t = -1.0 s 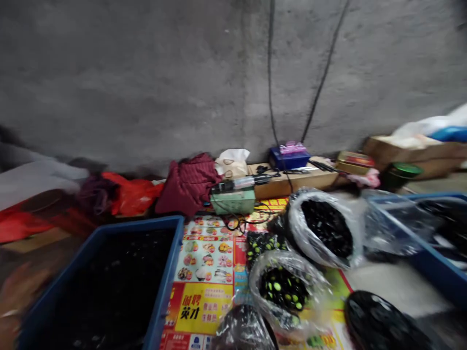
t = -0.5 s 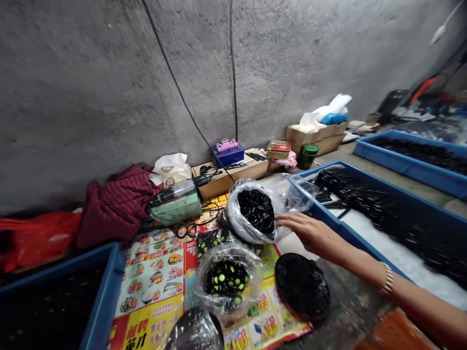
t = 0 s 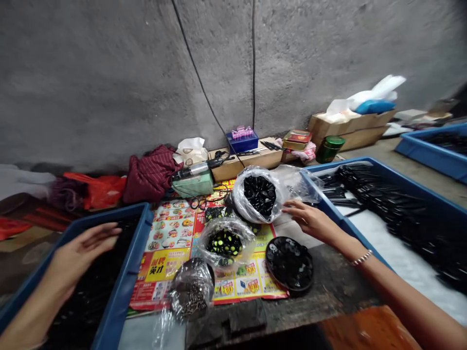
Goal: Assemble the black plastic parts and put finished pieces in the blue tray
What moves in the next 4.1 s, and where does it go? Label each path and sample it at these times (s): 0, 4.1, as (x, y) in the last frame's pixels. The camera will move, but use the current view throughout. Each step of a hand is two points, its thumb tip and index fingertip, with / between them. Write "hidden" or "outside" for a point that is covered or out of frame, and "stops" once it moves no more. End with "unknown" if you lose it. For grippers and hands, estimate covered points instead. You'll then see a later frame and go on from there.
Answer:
left hand: (120, 229)/(118, 226) (291, 312)/(288, 312)
right hand: (296, 217)/(280, 212) (354, 275)/(342, 275)

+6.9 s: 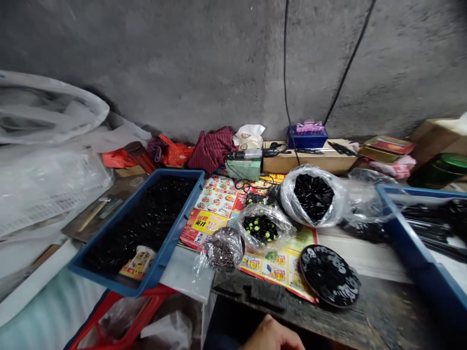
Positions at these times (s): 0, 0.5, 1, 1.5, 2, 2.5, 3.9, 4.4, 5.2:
long black plastic arm with round end: hidden hidden (311, 310) (348, 321) (355, 326) (353, 332) (331, 331) (329, 318) (328, 323)
small black plastic disc: hidden hidden hidden hidden hidden (320, 266) (282, 270) hidden hidden

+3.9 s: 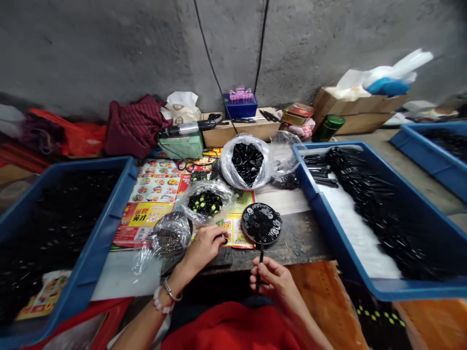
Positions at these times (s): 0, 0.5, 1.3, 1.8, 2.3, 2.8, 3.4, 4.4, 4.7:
small black plastic disc: (225, 239) hidden hidden hidden (229, 229) (230, 230) (230, 232) hidden hidden
left hand: (223, 237)/(230, 241) (242, 277)/(246, 289) (246, 275)/(248, 285) (226, 236)/(235, 241) (230, 232)/(232, 233) (228, 232)/(233, 234) (230, 233)/(233, 235) (245, 285)/(245, 280) (248, 283)/(244, 278)
right hand: (257, 264)/(254, 264) (258, 258)/(255, 256) (258, 258)/(258, 255) (259, 262)/(253, 263) (260, 264)/(253, 256) (267, 286)/(255, 275) (268, 294)/(252, 283) (267, 303)/(249, 288) (268, 300)/(249, 286)

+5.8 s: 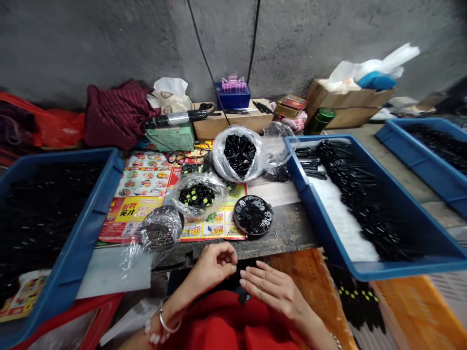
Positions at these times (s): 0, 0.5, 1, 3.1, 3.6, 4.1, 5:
long black plastic arm with round end: hidden hidden (261, 275) hidden hidden (233, 325) (251, 308)
long black plastic arm: hidden hidden hidden hidden hidden (12, 271) (229, 296)
left hand: (234, 270)/(235, 267) (240, 268)/(234, 264) (236, 259)/(244, 260) (32, 288)/(49, 279) (48, 283)/(64, 268) (31, 265)/(30, 255) (220, 295)/(213, 289)
right hand: (258, 296)/(240, 285) (261, 289)/(243, 279) (257, 269)/(250, 264) unknown

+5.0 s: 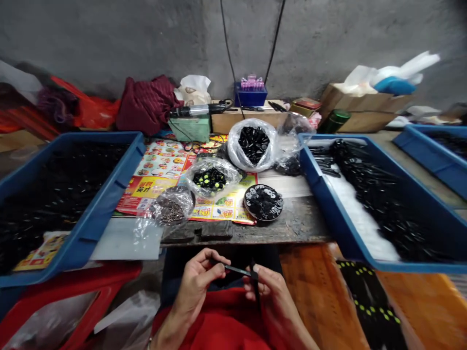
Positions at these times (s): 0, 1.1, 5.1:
long black plastic arm with round end: (256, 286) (251, 271) hidden
left hand: (226, 265)/(218, 261) (233, 279)/(238, 290) (261, 131)/(262, 129)
right hand: (254, 267)/(246, 272) (249, 259)/(241, 262) unknown

